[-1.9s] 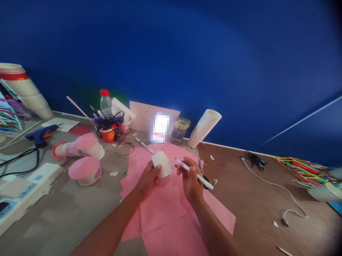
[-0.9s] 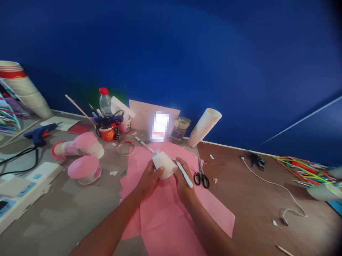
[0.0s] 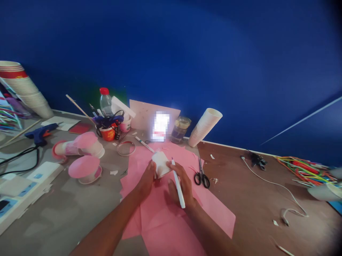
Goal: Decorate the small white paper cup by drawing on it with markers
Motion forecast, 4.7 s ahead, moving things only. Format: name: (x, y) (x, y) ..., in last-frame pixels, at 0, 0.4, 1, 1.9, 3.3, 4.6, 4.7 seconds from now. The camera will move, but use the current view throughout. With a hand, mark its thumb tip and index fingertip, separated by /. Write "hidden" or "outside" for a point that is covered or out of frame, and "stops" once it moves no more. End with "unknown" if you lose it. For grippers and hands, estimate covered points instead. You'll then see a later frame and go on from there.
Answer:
small white paper cup: (162, 164) (166, 169) (170, 172) (171, 177) stops
white marker with pink tip: (178, 186) (191, 179) (194, 179) (199, 170) stops
left hand: (155, 160)/(162, 167) (167, 168)/(169, 165) (172, 174)/(172, 166) (175, 181)/(174, 167) (174, 182)/(172, 170) stops
right hand: (171, 180)/(172, 166) (186, 174)/(184, 162) (189, 171)/(183, 164) (190, 169)/(184, 171) stops

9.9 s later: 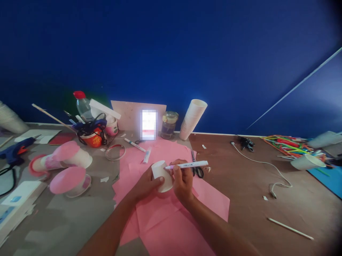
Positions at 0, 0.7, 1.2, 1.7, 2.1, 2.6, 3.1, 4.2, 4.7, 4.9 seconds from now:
small white paper cup: (162, 175) (162, 175) (163, 175) (163, 175) (163, 176) (163, 175) (160, 172) (159, 167) stops
white marker with pink tip: (186, 165) (187, 162) (189, 161) (187, 162) (189, 161) (188, 162) (185, 167) (170, 177) stops
left hand: (165, 177)/(165, 167) (165, 177)/(165, 168) (165, 177)/(165, 167) (165, 177)/(165, 167) (165, 177)/(165, 166) (165, 177)/(165, 167) (160, 173)/(163, 167) (162, 170)/(161, 165) stops
right hand: (177, 165)/(173, 167) (178, 162)/(174, 166) (180, 160)/(175, 163) (178, 162)/(173, 165) (179, 160)/(175, 164) (180, 161)/(176, 164) (176, 159)/(175, 153) (163, 172)/(167, 158) stops

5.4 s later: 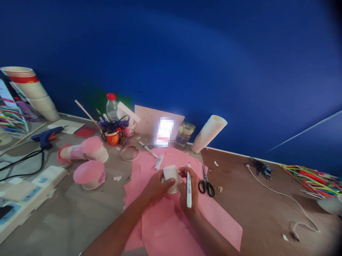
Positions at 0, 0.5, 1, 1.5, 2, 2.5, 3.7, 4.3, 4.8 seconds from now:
white marker with pink tip: (189, 187) (197, 187) (195, 188) (196, 189) (196, 189) (198, 188) (195, 190) stops
right hand: (182, 179)/(184, 168) (193, 182)/(183, 173) (190, 182)/(183, 175) (190, 183)/(183, 176) (191, 183)/(184, 176) (193, 182)/(185, 175) (184, 182)/(182, 177) (184, 182)/(181, 179) (182, 183)/(179, 180)

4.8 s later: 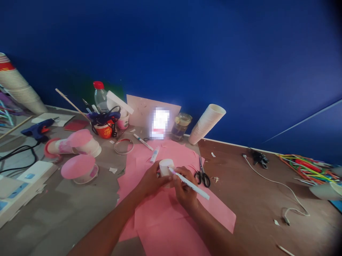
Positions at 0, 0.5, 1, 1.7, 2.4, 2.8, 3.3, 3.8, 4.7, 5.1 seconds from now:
white marker with pink tip: (189, 183) (189, 183) (189, 183) (190, 182) (194, 178) (195, 175) (196, 178) (190, 184) (194, 177) (195, 177)
right hand: (176, 175)/(173, 173) (175, 175)/(173, 172) (176, 175)/(174, 173) (177, 174)/(175, 171) (181, 170)/(179, 168) (182, 168)/(180, 167) (183, 171)/(181, 170) (178, 176)/(174, 174) (181, 170)/(179, 170) (182, 170)/(180, 170)

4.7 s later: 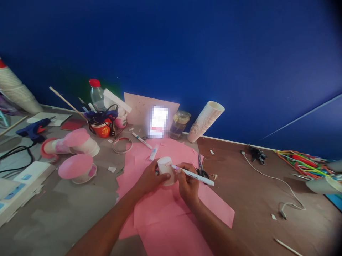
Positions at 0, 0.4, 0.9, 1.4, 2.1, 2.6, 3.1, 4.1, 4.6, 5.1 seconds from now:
white marker with pink tip: (193, 175) (194, 175) (192, 175) (193, 176) (190, 172) (188, 176) (186, 181) (188, 190) stops
left hand: (170, 175)/(166, 161) (170, 175)/(166, 161) (170, 175)/(167, 161) (169, 176)/(166, 161) (171, 174)/(166, 160) (168, 171)/(166, 161) (173, 179)/(167, 167) (175, 178)/(170, 171) (175, 176)/(169, 173) (174, 176)/(169, 174)
right hand: (180, 168)/(178, 168) (181, 168)/(179, 168) (180, 168)/(178, 167) (180, 169)/(178, 168) (184, 163)/(182, 156) (181, 166)/(181, 158) (180, 170)/(180, 161) (177, 179)/(172, 171) (176, 178)/(172, 173) (176, 178)/(173, 174)

